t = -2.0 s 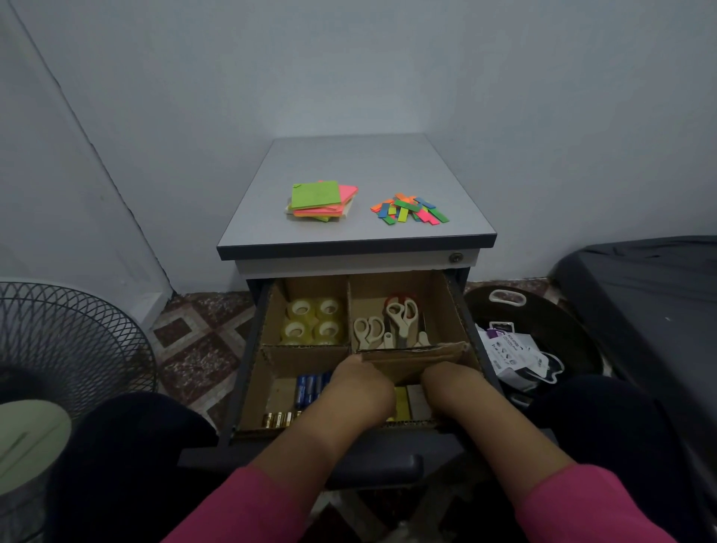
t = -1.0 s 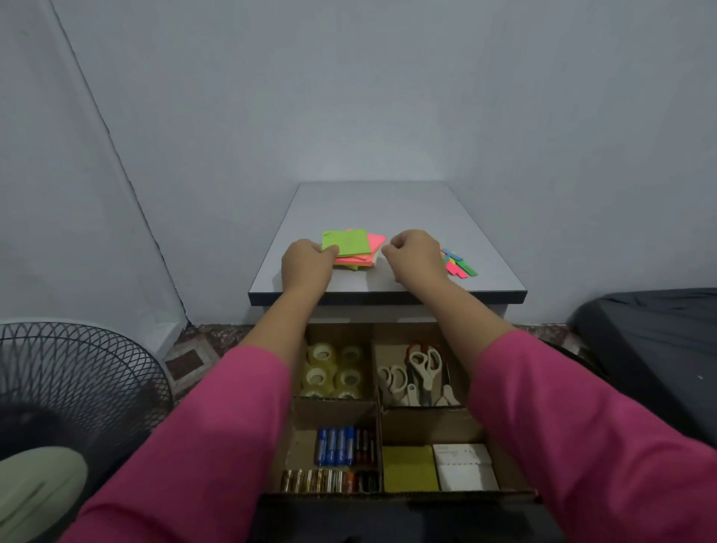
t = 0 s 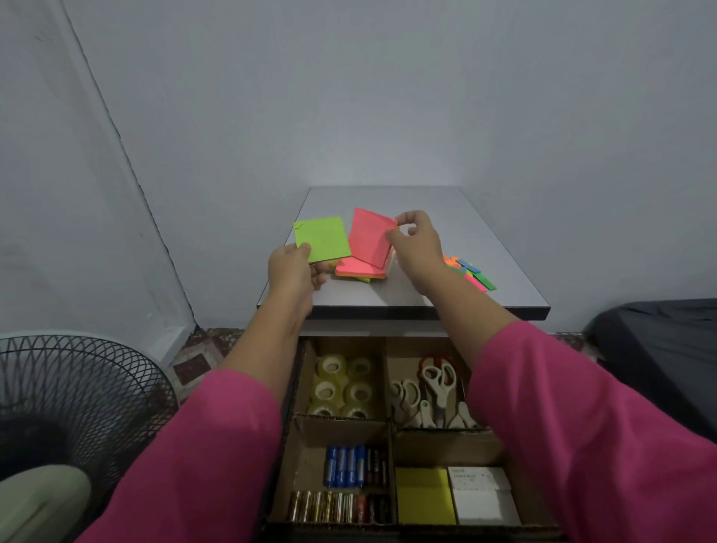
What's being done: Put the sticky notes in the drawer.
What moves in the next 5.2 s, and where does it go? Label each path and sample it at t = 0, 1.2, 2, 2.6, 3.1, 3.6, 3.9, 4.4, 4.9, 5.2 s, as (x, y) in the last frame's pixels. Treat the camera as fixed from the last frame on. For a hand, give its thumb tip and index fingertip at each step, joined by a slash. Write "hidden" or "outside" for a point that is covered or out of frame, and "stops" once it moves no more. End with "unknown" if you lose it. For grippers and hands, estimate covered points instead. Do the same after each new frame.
green sticky note pad: (322, 238) (444, 443) (439, 498) (443, 495) (429, 495) stops
pink sticky note pad: (372, 237) (507, 431) (486, 497) (466, 493) (483, 496) stops
pink sticky note pad: (356, 266) (356, 266) (356, 266) (356, 266) (356, 266) (356, 266) (361, 260) (333, 251) (322, 255) (326, 258)
left hand: (304, 250)/(306, 248) (423, 422)/(419, 398) (415, 452)/(439, 452) (421, 482)/(420, 481) (442, 426)/(453, 418) (345, 252)/(332, 261) (332, 257)/(323, 255) (314, 248)/(313, 251) (298, 256)/(306, 254) (302, 254)/(306, 249)
right hand: (392, 232)/(395, 222) (510, 421)/(505, 395) (480, 458)/(465, 450) (481, 500)/(473, 478) (457, 444)/(456, 446) (397, 275)/(399, 279) (404, 257)/(396, 257) (387, 252)/(395, 252) (372, 257)/(382, 245) (379, 243)/(382, 240)

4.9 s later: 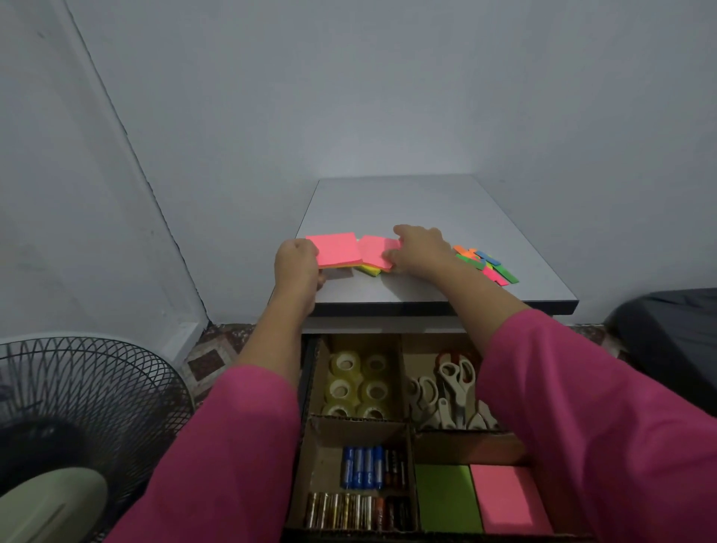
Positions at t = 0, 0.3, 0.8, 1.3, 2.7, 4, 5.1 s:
pink sticky note pad: (334, 250) (338, 253) (384, 301) (449, 492) (464, 496) (447, 497) (447, 497)
pink sticky note pad: (378, 251) (386, 243) (478, 318) (533, 490) (492, 495) (511, 499) (511, 499)
yellow sticky note pad: (370, 270) (370, 270) (370, 270) (370, 270) (370, 270) (369, 253) (435, 295)
white sticky note pad: (404, 260) (404, 260) (404, 260) (404, 260) (404, 260) (349, 252) (352, 262)
left hand: (310, 252)/(317, 249) (313, 249)/(317, 244) (352, 286)/(356, 277) (433, 448)/(442, 452) (442, 489)/(453, 487) (328, 240)/(340, 245) (325, 243)/(331, 230)
right hand: (386, 251)/(396, 238) (394, 236)/(396, 233) (486, 303)/(485, 293) (558, 474)/(530, 449) (513, 491)/(504, 479) (385, 245)/(398, 250) (447, 307)/(463, 281)

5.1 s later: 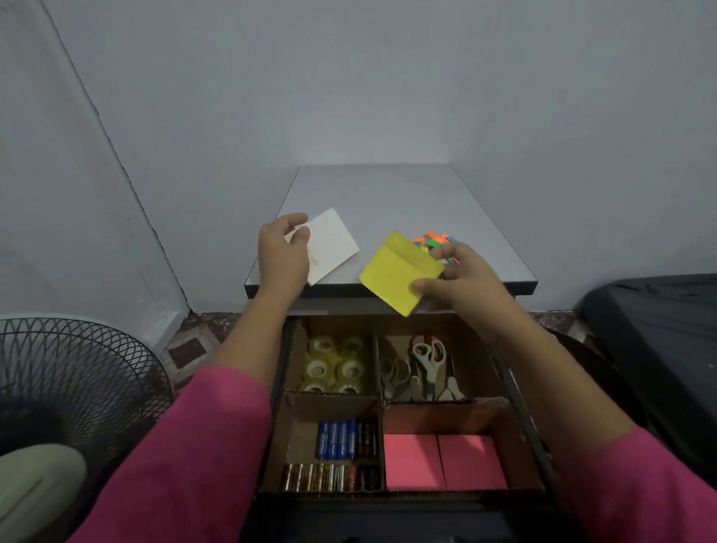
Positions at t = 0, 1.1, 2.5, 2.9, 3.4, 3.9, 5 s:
yellow sticky note pad: (400, 273) (476, 463) (452, 459) (462, 462) (449, 458) (447, 457) (469, 475)
white sticky note pad: (326, 245) (427, 458) (412, 458) (422, 456) (422, 461) (416, 457) (416, 455)
left hand: (299, 226)/(306, 214) (418, 414)/(436, 409) (407, 407)/(415, 411) (412, 404)/(420, 410) (413, 404)/(422, 403) (404, 426)/(391, 412) (382, 416)/(389, 405)
right hand: (414, 286)/(429, 261) (499, 427)/(495, 417) (447, 469)/(464, 455) (463, 453)/(464, 438) (456, 472)/(453, 466) (453, 477)/(451, 471) (437, 450)/(435, 454)

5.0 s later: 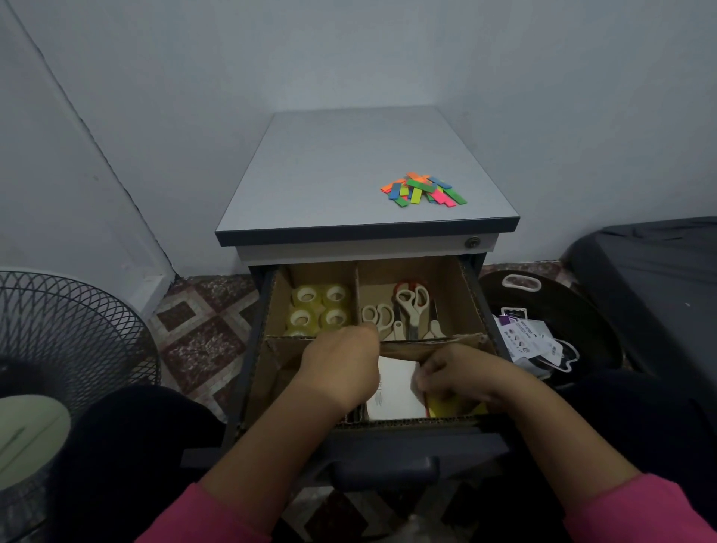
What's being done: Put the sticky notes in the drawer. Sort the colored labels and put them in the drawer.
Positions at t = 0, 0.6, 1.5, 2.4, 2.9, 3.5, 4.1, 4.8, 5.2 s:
yellow sticky note pad: (448, 405) (448, 400) (449, 393) (448, 394) (453, 393) (459, 391) stops
white sticky note pad: (397, 390) (403, 387) (425, 392) (428, 390) (429, 391) (406, 394) stops
pile of colored labels: (421, 190) (421, 190) (421, 190) (421, 190) (421, 190) (421, 190) (424, 185) (361, 170) (354, 170)
left hand: (363, 355)/(370, 345) (361, 352)/(372, 350) (399, 395)/(421, 392) (417, 399)/(423, 384) (412, 402)/(413, 387) (401, 349)/(424, 346) (416, 194)/(401, 168) (345, 172)/(346, 175) (318, 165)/(322, 161)
right hand: (417, 384)/(416, 389) (436, 381)/(435, 392) (447, 397)/(446, 380) (450, 396)/(451, 380) (451, 398)/(448, 382) (429, 333)/(427, 334) (435, 194)/(452, 185) (377, 170)/(378, 153) (381, 173)/(372, 173)

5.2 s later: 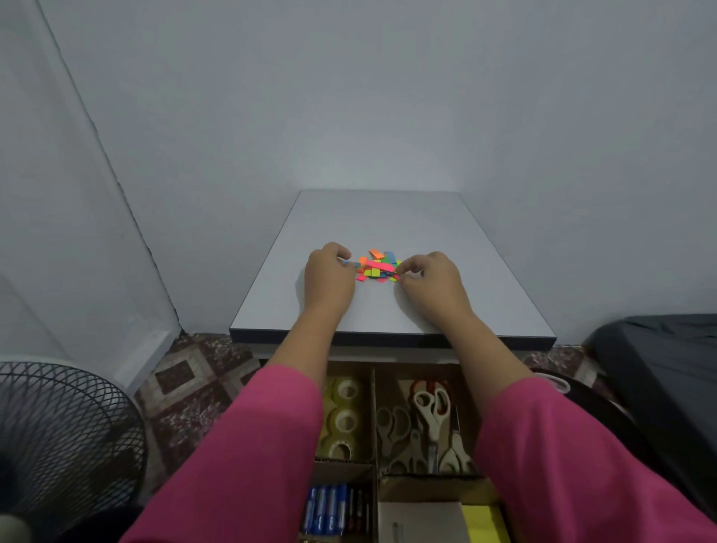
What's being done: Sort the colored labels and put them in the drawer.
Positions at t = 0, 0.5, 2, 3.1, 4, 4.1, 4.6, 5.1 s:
pile of colored labels: (379, 266) (384, 266) (386, 271) (383, 271) (381, 270) (381, 270) (383, 271) (394, 272)
left hand: (343, 260)/(347, 255) (359, 257)/(357, 272) (372, 268)/(379, 255) (347, 260)/(350, 263) (342, 247)/(350, 253) (340, 245)/(350, 249) (354, 249)/(364, 257) (379, 269)/(396, 276)
right hand: (407, 271)/(397, 270) (409, 271)/(403, 267) (404, 267)/(394, 254) (418, 267)/(412, 264) (418, 268)/(411, 264) (418, 268)/(411, 264) (414, 269)/(402, 269) (424, 268)/(414, 272)

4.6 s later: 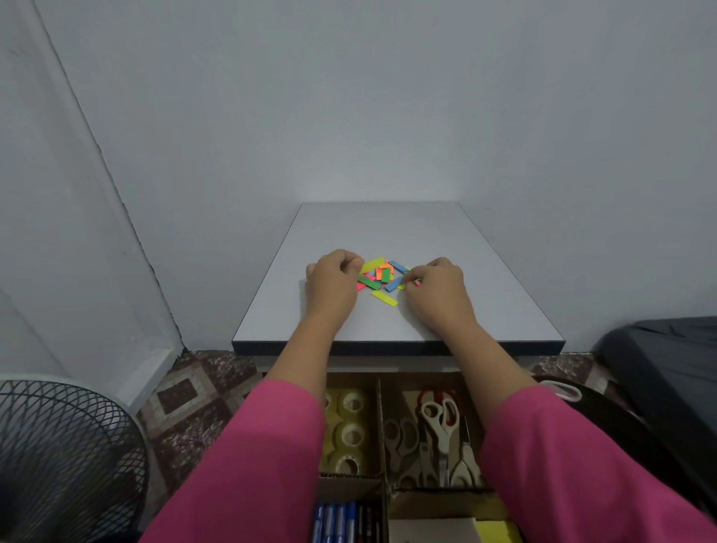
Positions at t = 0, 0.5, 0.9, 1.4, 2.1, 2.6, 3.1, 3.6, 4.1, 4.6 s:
pile of colored labels: (384, 279) (396, 280) (388, 280) (388, 283) (386, 282) (394, 283) (400, 283) stops
left hand: (355, 258)/(365, 266) (381, 278)/(398, 284) (369, 275)/(386, 270) (370, 273)/(377, 270) (355, 274)/(372, 272) (365, 275)/(383, 273) (383, 272)/(386, 273) (390, 278)/(395, 283) (388, 276)/(388, 275) (379, 276)/(385, 277)
right hand: (416, 276)/(403, 277) (425, 275)/(415, 280) (411, 282)/(397, 270) (405, 274)/(398, 270) (399, 262)/(409, 267) (422, 270)/(419, 276) (435, 269)/(429, 273) (440, 269)/(431, 263) (435, 266)/(431, 270) (436, 262)/(436, 269)

